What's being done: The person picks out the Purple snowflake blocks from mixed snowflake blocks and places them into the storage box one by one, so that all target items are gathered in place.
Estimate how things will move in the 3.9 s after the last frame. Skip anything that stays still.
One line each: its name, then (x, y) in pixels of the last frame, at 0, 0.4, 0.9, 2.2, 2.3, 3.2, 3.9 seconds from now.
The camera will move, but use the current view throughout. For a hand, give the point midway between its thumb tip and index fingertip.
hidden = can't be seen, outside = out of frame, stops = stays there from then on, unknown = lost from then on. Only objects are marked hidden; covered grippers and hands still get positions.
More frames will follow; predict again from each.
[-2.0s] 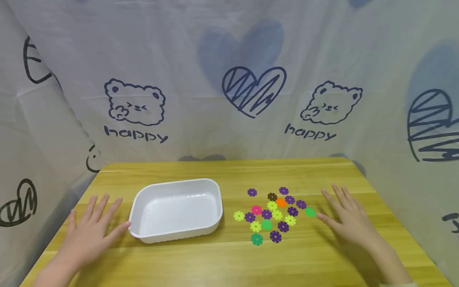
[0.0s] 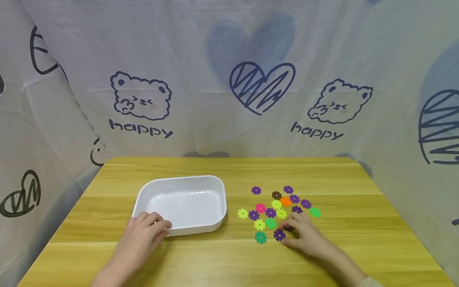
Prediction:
purple snowflake block: (280, 235) (279, 235) (279, 236) (223, 201) (214, 199) (164, 195) (156, 203)
right hand: (275, 231) (275, 231) (275, 232) (223, 196) (215, 193) (167, 189) (164, 189)

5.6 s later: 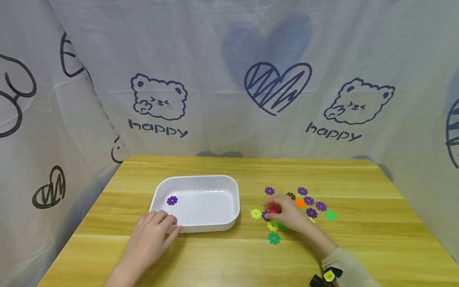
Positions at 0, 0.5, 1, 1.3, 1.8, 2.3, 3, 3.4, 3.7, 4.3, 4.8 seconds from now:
purple snowflake block: (266, 215) (267, 215) (267, 215) (265, 211) (249, 191) (214, 186) (187, 194) (186, 198) stops
right hand: (261, 207) (263, 212) (262, 211) (261, 205) (245, 187) (214, 181) (188, 188) (186, 191) (188, 192) (202, 185) (240, 179)

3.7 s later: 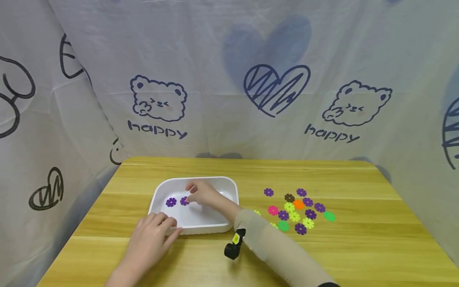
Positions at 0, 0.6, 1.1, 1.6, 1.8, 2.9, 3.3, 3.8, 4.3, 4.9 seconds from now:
purple snowflake block: (283, 215) (283, 215) (283, 215) (283, 215) (283, 215) (285, 214) (285, 214) (282, 210) (265, 193) (225, 183)
right hand: (188, 193) (201, 187) (239, 181) (271, 189) (275, 197) (277, 210) (276, 210) (275, 206) (259, 190) (222, 179)

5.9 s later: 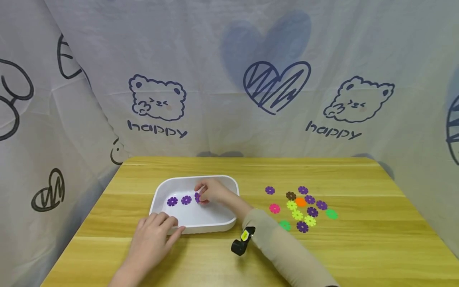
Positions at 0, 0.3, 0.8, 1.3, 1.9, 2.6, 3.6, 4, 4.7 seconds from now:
dark purple snowflake block: (303, 226) (303, 226) (303, 226) (303, 226) (303, 226) (303, 226) (302, 226) (299, 224) (266, 206)
right hand: (199, 193) (200, 192) (209, 185) (246, 182) (287, 190) (296, 217) (294, 222) (292, 218) (264, 200)

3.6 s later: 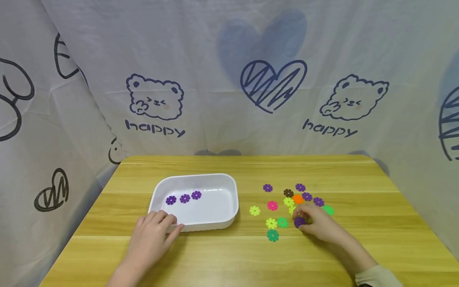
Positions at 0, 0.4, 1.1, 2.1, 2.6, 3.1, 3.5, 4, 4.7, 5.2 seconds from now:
dark purple snowflake block: (300, 222) (296, 221) (264, 203) (208, 189) (204, 192) (207, 195) stops
right hand: (291, 219) (289, 215) (261, 197) (210, 183) (206, 186) (208, 186) (216, 185) (245, 181) (262, 180) (263, 184)

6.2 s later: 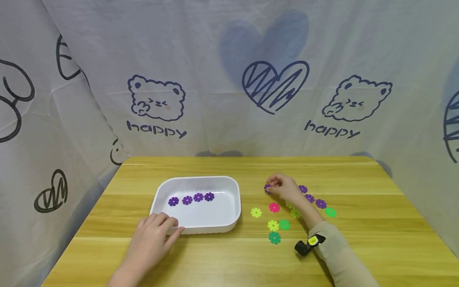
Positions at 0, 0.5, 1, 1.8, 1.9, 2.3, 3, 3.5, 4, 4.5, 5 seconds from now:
purple snowflake block: (269, 188) (262, 182) (238, 183) (220, 185) (221, 187) (221, 202) stops
right hand: (264, 183) (258, 179) (236, 178) (218, 179) (218, 180) (220, 179) (265, 184) (302, 194) (307, 204) stops

